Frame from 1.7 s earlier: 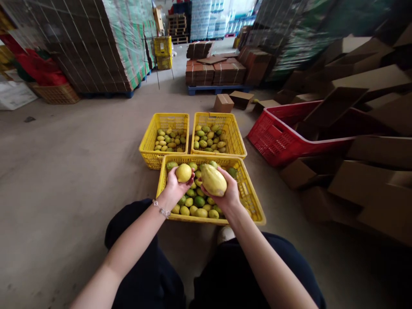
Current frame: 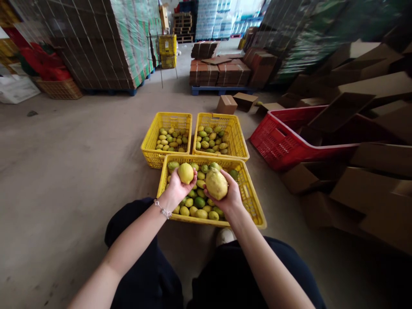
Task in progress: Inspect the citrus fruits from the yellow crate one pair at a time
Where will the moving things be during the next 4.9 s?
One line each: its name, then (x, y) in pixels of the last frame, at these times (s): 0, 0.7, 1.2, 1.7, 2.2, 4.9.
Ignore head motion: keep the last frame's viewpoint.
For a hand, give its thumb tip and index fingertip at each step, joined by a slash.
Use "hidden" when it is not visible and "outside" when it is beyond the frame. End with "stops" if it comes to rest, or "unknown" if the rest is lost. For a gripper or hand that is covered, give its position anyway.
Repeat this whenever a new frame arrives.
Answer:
small round yellow lemon: (186, 173) (184, 172) (187, 170) (189, 165) (188, 167) hidden
large bumpy pale yellow-green lemon: (216, 184) (217, 183) (225, 174) (214, 169) (214, 170) hidden
left hand: (183, 165)/(189, 165) (179, 165)/(187, 162) (183, 158)/(187, 152) (183, 154)/(187, 147) (184, 154)/(187, 151) (169, 204)/(168, 201)
right hand: (219, 172)/(213, 173) (222, 177)/(216, 173) (234, 166)/(226, 159) (223, 162)/(219, 153) (220, 162)/(211, 152) unknown

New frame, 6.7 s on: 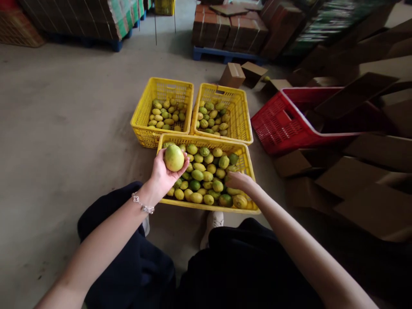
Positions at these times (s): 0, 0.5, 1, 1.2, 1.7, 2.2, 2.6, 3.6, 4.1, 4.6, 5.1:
small smooth green-yellow lemon: (174, 158) (178, 159) (186, 157) (188, 160) (200, 166) (212, 177) (211, 179) (211, 159) stops
large golden-yellow lemon: (240, 202) (245, 194) (253, 178) (259, 168) (236, 176) (240, 183) (240, 188) (233, 167) stops
left hand: (168, 148)/(179, 147) (172, 149)/(181, 149) (182, 150)/(196, 154) (185, 148)/(198, 154) (199, 151)/(204, 154) (206, 162)/(218, 172) (205, 164)/(219, 173) (201, 148)/(217, 149) (202, 150)/(217, 149) (202, 149)/(217, 150) (205, 151)/(220, 151)
right hand: (222, 180)/(223, 177) (235, 204)/(233, 201) unknown

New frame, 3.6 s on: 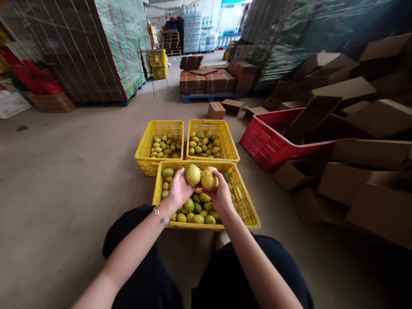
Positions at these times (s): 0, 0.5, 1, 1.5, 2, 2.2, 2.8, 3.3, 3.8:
small smooth green-yellow lemon: (192, 174) (192, 175) (192, 175) (193, 175) (193, 176) (189, 178) (186, 187) (186, 190) (183, 184)
large golden-yellow lemon: (209, 179) (209, 179) (209, 179) (208, 180) (208, 181) (207, 181) (205, 192) (203, 193) (200, 187)
left hand: (184, 168)/(195, 166) (185, 168)/(195, 166) (185, 168)/(195, 167) (188, 169)/(199, 168) (186, 168)/(196, 167) (183, 165)/(191, 166) (183, 170)/(191, 181) (185, 174)/(195, 185) (179, 174)/(182, 176)
right hand: (213, 171)/(210, 171) (213, 171)/(209, 172) (214, 171)/(209, 171) (211, 172)/(207, 174) (211, 173)/(206, 174) (215, 168)/(208, 171) (211, 179)/(199, 183) (209, 180)/(198, 185) (201, 172)/(201, 176)

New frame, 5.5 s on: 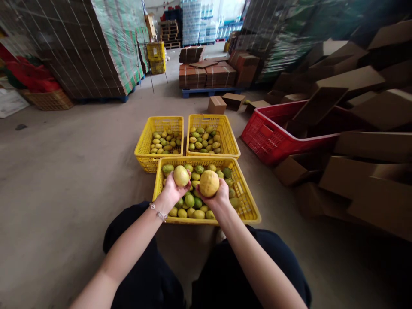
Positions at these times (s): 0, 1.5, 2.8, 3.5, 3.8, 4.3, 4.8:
left hand: (177, 170)/(185, 168) (180, 165)/(183, 166) (178, 171)/(185, 168) (175, 172)/(183, 168) (175, 170)/(180, 169) (175, 168)/(179, 168) (174, 165)/(177, 168)

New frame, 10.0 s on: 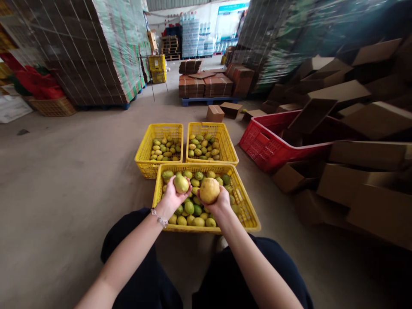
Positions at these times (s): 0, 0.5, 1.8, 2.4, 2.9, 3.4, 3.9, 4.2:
small smooth green-yellow lemon: (181, 185) (181, 185) (182, 177) (187, 178) (188, 178) (188, 180) (187, 174) (189, 175)
large golden-yellow lemon: (209, 191) (209, 189) (210, 178) (209, 181) (208, 183) (208, 182) (206, 181) (211, 177)
left hand: (176, 175)/(182, 175) (178, 175)/(182, 175) (177, 171)/(185, 170) (180, 172)/(193, 177) (183, 172)/(195, 177) (185, 171)/(192, 169) (188, 170)/(187, 167) (197, 182)/(188, 168)
right hand: (215, 184)/(211, 182) (214, 185)/(211, 182) (217, 174)/(211, 170) (213, 174)/(207, 177) (211, 175)/(207, 177) (211, 174)/(204, 177) (206, 174)/(207, 174) (201, 183)/(213, 169)

